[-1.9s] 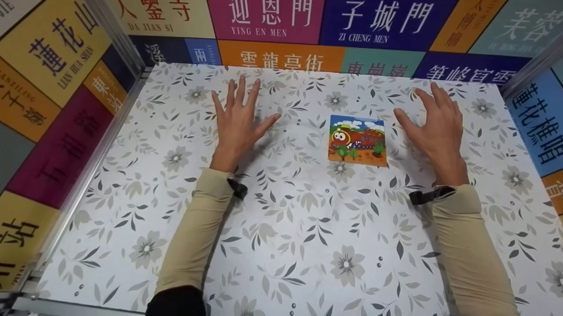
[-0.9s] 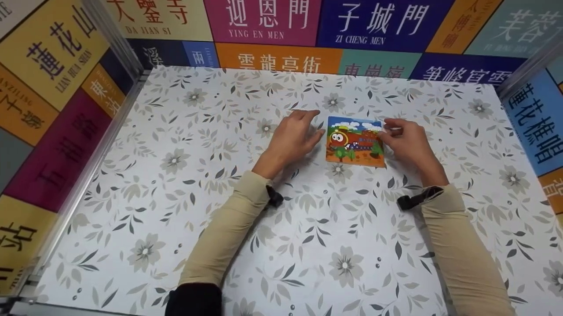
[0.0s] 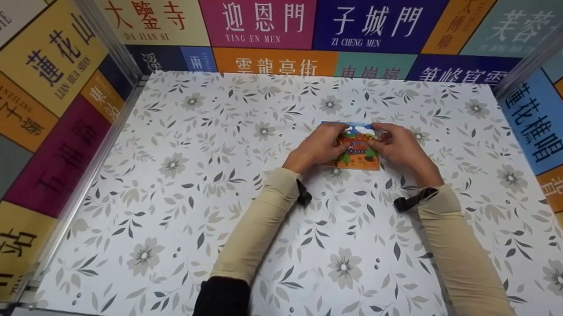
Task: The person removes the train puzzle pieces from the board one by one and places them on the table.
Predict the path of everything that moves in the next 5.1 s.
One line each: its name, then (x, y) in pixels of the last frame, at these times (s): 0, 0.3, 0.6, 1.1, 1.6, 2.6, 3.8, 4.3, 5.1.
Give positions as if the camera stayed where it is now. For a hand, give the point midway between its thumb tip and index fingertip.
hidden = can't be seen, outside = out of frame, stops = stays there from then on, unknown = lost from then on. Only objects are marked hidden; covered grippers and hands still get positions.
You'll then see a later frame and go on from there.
left hand: (355, 132) (356, 130) (356, 129) (360, 129) (360, 130) (362, 134) (366, 130) stops

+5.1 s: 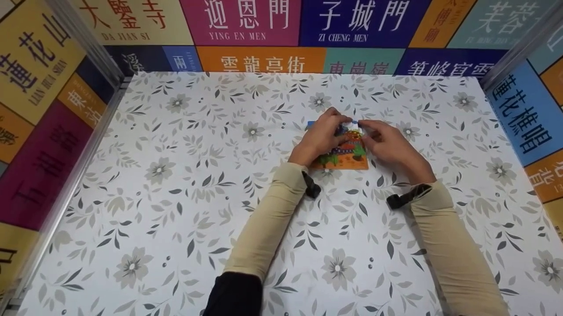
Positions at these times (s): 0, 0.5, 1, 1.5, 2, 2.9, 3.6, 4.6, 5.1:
top-right corner puzzle piece with cloud and red tab: (353, 127) (348, 119) (324, 116) (300, 120) (296, 127) hidden hidden hidden hidden
left hand: (357, 125) (351, 117) (327, 114) (303, 117) (299, 124) (321, 126) (334, 127) stops

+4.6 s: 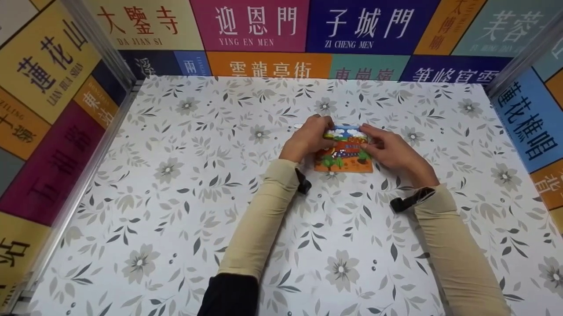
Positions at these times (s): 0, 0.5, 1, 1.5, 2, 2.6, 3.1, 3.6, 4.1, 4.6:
top-edge puzzle piece with cloud and greenery: (341, 133) (341, 133) (339, 131) (339, 130) (337, 129) (327, 128) (306, 126) (288, 124) (281, 128) (281, 131)
left hand: (340, 133) (340, 132) (341, 131) (340, 127) (338, 124) (328, 124) (307, 120) (288, 119) (280, 122) (278, 121)

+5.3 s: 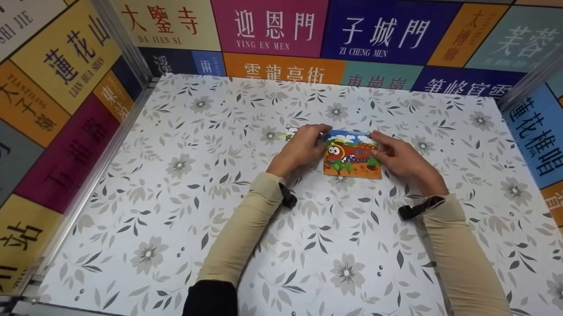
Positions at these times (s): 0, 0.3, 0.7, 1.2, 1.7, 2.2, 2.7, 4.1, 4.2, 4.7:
top-left corner puzzle piece with sky and yellow arc: (334, 138) (334, 138) (334, 138) (334, 138) (335, 137) (333, 136) (330, 134) (290, 126) (287, 126) (276, 130)
left hand: (334, 132) (339, 130) (341, 133) (343, 132) (343, 134) (338, 134) (335, 130) (294, 123) (291, 123) (279, 126)

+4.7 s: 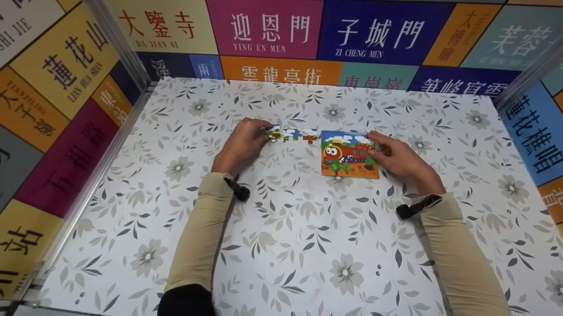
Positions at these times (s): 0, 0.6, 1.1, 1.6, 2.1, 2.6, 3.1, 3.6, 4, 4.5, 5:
left hand: (277, 128) (275, 133) (277, 131) (299, 131) (333, 145) (359, 154) (367, 154) (366, 149) stops

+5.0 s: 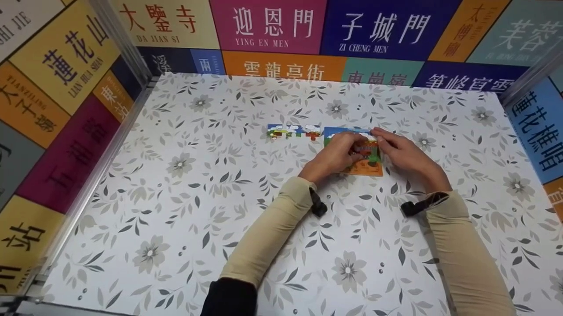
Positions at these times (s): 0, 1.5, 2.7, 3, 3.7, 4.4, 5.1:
side-edge puzzle piece with red train carriage: (370, 151) (365, 146) (319, 139) (315, 142) stops
left hand: (371, 144) (366, 136) (320, 133) (316, 137) (313, 138) (311, 137) (330, 141)
right hand: (379, 131) (376, 141) stops

